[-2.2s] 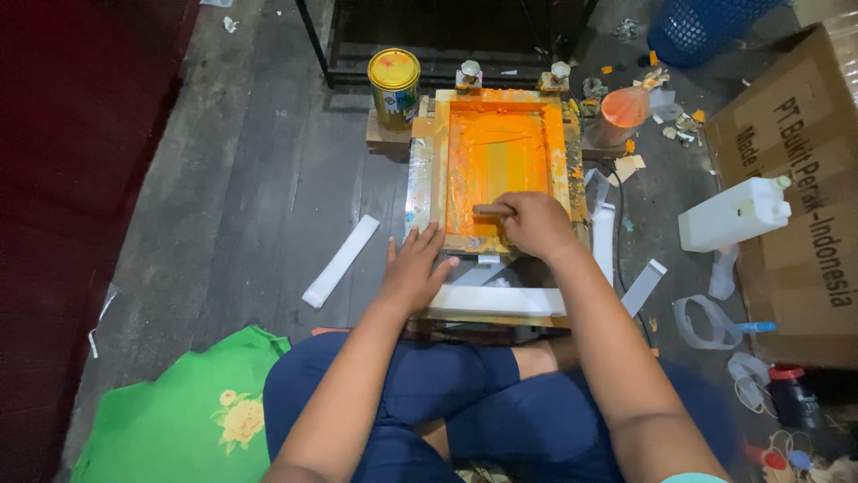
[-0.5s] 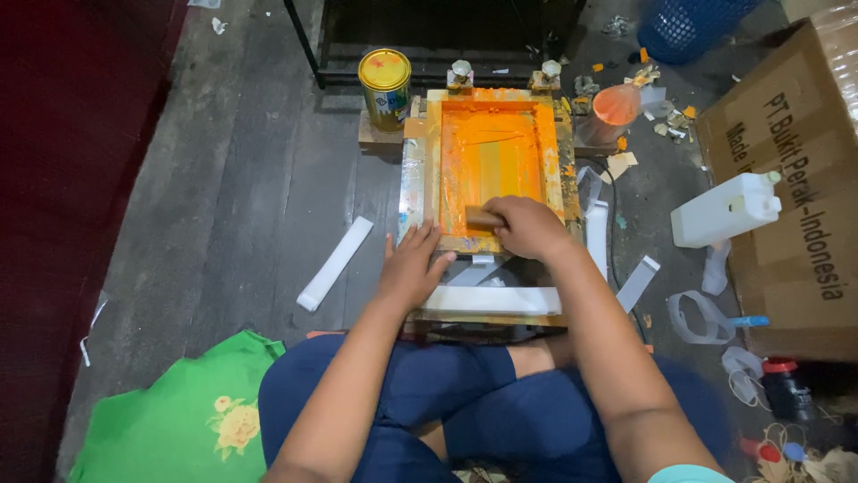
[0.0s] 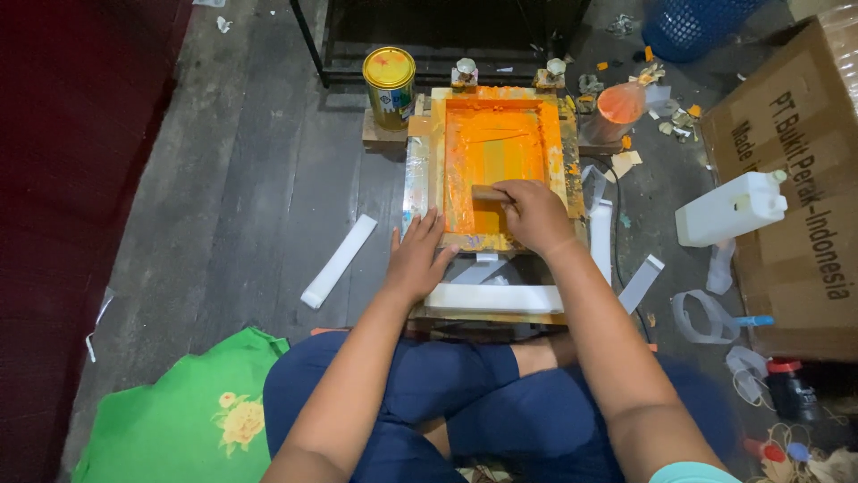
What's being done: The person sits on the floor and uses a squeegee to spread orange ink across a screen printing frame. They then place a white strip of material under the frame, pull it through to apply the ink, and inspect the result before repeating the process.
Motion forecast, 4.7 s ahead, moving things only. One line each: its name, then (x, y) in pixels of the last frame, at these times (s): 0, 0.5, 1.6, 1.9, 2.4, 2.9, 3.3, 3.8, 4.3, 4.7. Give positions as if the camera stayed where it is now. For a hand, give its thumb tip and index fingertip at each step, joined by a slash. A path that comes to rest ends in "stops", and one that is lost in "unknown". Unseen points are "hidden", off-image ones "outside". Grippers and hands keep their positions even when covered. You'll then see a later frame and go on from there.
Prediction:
wooden squeegee: (495, 193) (491, 225) (557, 224) (560, 232) (563, 237) (563, 237) (564, 230) (574, 215) (583, 197) (583, 195)
left hand: (459, 244)/(443, 217) (460, 254)/(444, 226) (443, 243)/(440, 235) (439, 248)/(440, 246) (460, 267)/(455, 264) (493, 297)/(484, 277) (497, 304)/(489, 279) (505, 304)/(496, 274) stops
right hand: (509, 207)/(494, 188) (506, 234)/(491, 223) (573, 238)/(563, 219) (566, 258)/(560, 224) (546, 260)/(547, 212) (543, 256)/(539, 218) (547, 254)/(540, 221) (551, 241)/(551, 217) (557, 226)/(559, 201) (555, 225)/(559, 200)

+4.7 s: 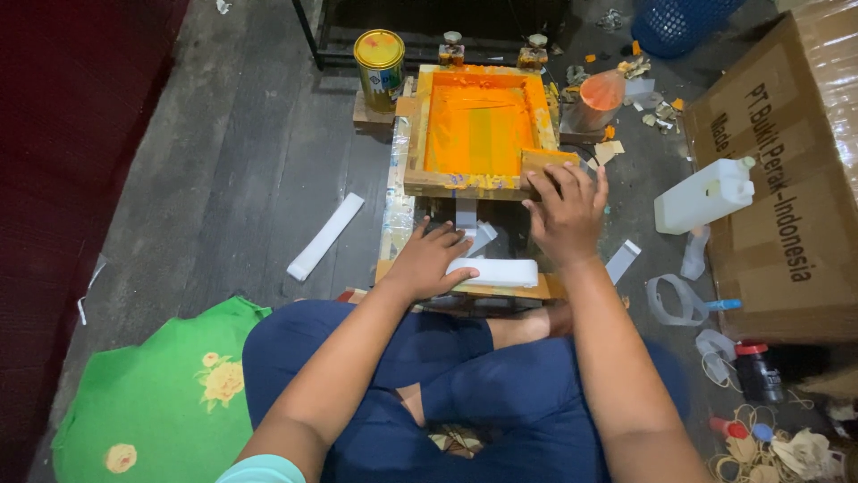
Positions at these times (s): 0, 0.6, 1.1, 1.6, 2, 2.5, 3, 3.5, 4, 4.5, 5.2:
wooden squeegee: (550, 166) (550, 167) (550, 167) (549, 168) (550, 168) (546, 176) (534, 203) stops
screen printing frame with orange ink: (480, 129) (480, 129) (481, 130) (479, 130) (480, 131) (479, 137) (480, 147) stops
translucent white strip: (466, 213) (466, 213) (466, 213) (466, 213) (465, 216) (472, 222) (470, 231) (466, 220) (473, 207) (476, 245) (498, 297)
left hand: (478, 270)/(471, 243) (477, 270)/(469, 247) (477, 270)/(468, 251) (479, 269)/(466, 253) (475, 263)/(468, 252) (450, 249)/(454, 242) (418, 219)/(422, 208) (417, 217)/(413, 204) (417, 211)/(413, 195) (413, 237)/(409, 225) (427, 268)/(424, 267)
right hand: (528, 200)/(531, 174) (529, 202)/(531, 177) (528, 201)/(531, 177) (528, 202)/(530, 177) (530, 204)/(530, 179) (530, 211)/(530, 183) (533, 225)/(516, 195) (503, 245)/(497, 190) (523, 205)/(508, 234) (530, 231)/(512, 265) (472, 273)/(457, 252)

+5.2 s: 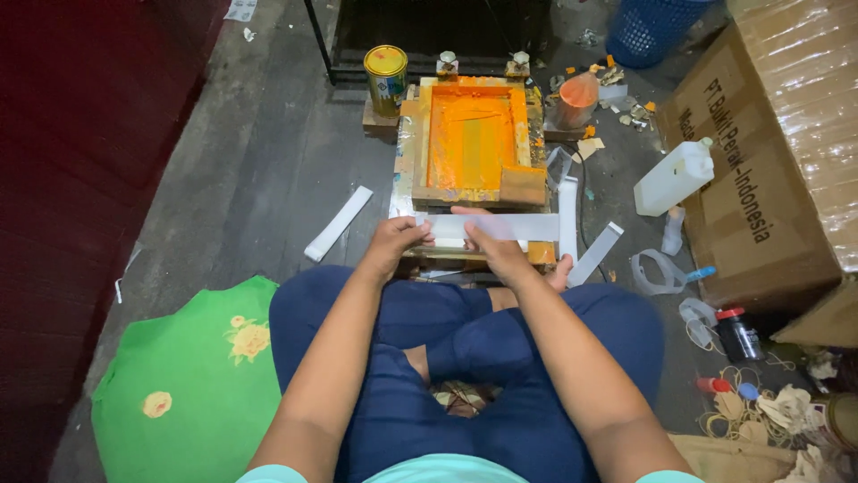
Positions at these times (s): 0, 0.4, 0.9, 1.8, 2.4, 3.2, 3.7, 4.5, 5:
translucent white strip: (488, 227) (502, 238) (511, 239) (479, 223) (466, 215) (472, 211) (482, 214) (502, 199) (508, 194)
left hand: (430, 227)/(427, 228) (444, 239)/(437, 242) (452, 239)/(444, 242) (427, 214)/(422, 220) (410, 208)/(406, 214) (494, 220)/(493, 191) (513, 211)/(525, 200) (465, 198)/(471, 201) (456, 191)/(449, 185)
right hand: (468, 222)/(455, 209) (449, 236)/(440, 221) (467, 235)/(461, 221) (518, 225)/(512, 214) (532, 218)/(524, 204) (531, 216)/(523, 201) (537, 214)/(537, 204) (576, 202)/(577, 196) (580, 198)/(582, 192)

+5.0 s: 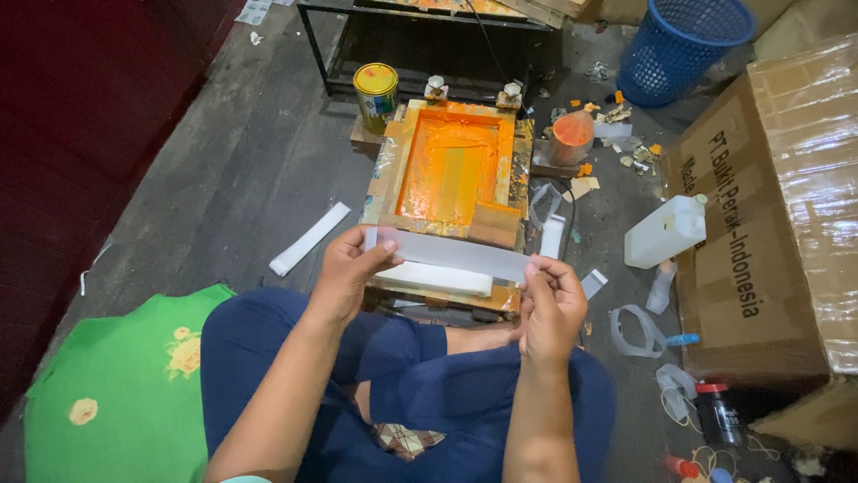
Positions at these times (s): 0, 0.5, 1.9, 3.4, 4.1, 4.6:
translucent white strip: (452, 254) (456, 251) (466, 262) (475, 263) (486, 275) (507, 304)
left hand: (396, 243)/(393, 234) (387, 241)/(382, 230) (390, 254)/(388, 251) (401, 264)/(402, 247) (408, 268)/(406, 251) (429, 299)/(433, 273)
right hand: (530, 268)/(534, 260) (533, 267)/(538, 259) (544, 271)/(558, 272) (557, 274)/(567, 272) (529, 279)/(529, 260) (459, 291)/(456, 273)

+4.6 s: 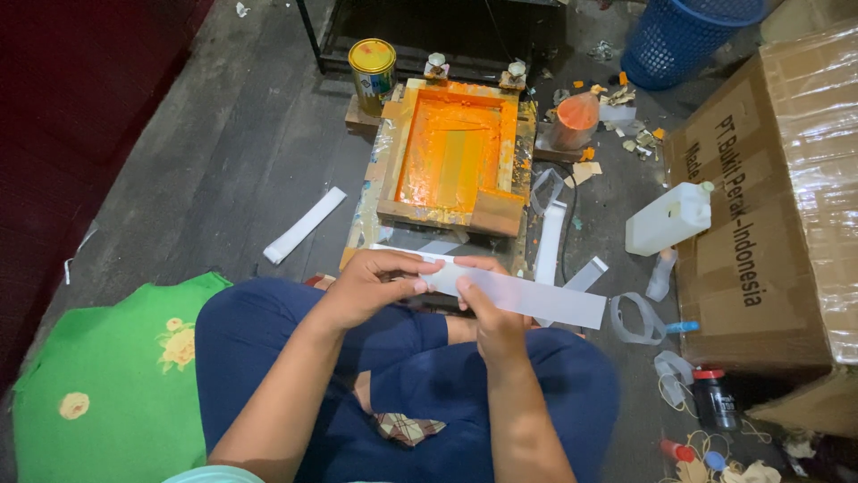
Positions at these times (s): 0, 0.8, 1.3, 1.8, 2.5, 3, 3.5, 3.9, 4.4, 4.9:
translucent white strip: (512, 294) (506, 292) (488, 284) (468, 270) (441, 255) (437, 252) (440, 248) (440, 243) (430, 254) (428, 269)
left hand: (432, 288)/(436, 261) (427, 281)/(431, 268) (416, 263)/(409, 250) (398, 243)/(388, 230) (368, 224)/(352, 213) (370, 227)/(351, 215) (374, 228)/(354, 214) (370, 225)/(353, 210) (426, 253)/(431, 223) (494, 273)/(501, 249)
right hand: (462, 279)/(459, 261) (458, 279)/(455, 266) (466, 276)/(464, 261) (484, 271)/(482, 255) (496, 267)/(497, 250) (515, 261)/(509, 243) (520, 262)/(522, 246) (523, 260)/(521, 241) (512, 263)/(521, 247) (506, 267)/(517, 267)

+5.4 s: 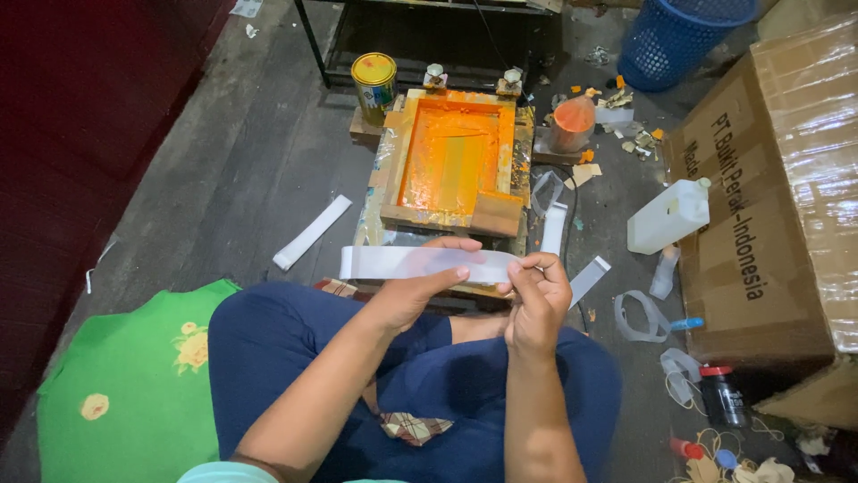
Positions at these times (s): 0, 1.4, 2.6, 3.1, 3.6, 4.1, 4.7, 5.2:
translucent white strip: (429, 264) (464, 260) (463, 263) (447, 265) (393, 264) (386, 259) (386, 257) (364, 242)
left hand: (471, 269)/(476, 244) (424, 264)/(427, 237) (401, 261)/(407, 236) (384, 264)/(389, 237) (339, 262)/(344, 244) (334, 259)/(336, 246) (334, 257)/(337, 246) (315, 243)/(317, 233)
right hand: (513, 264)/(524, 265) (551, 259)/(558, 263) (545, 258)/(554, 262) (529, 259)/(540, 260) (453, 266)/(461, 254) (446, 260)/(454, 252) (444, 258)/(451, 252) (416, 249)/(422, 240)

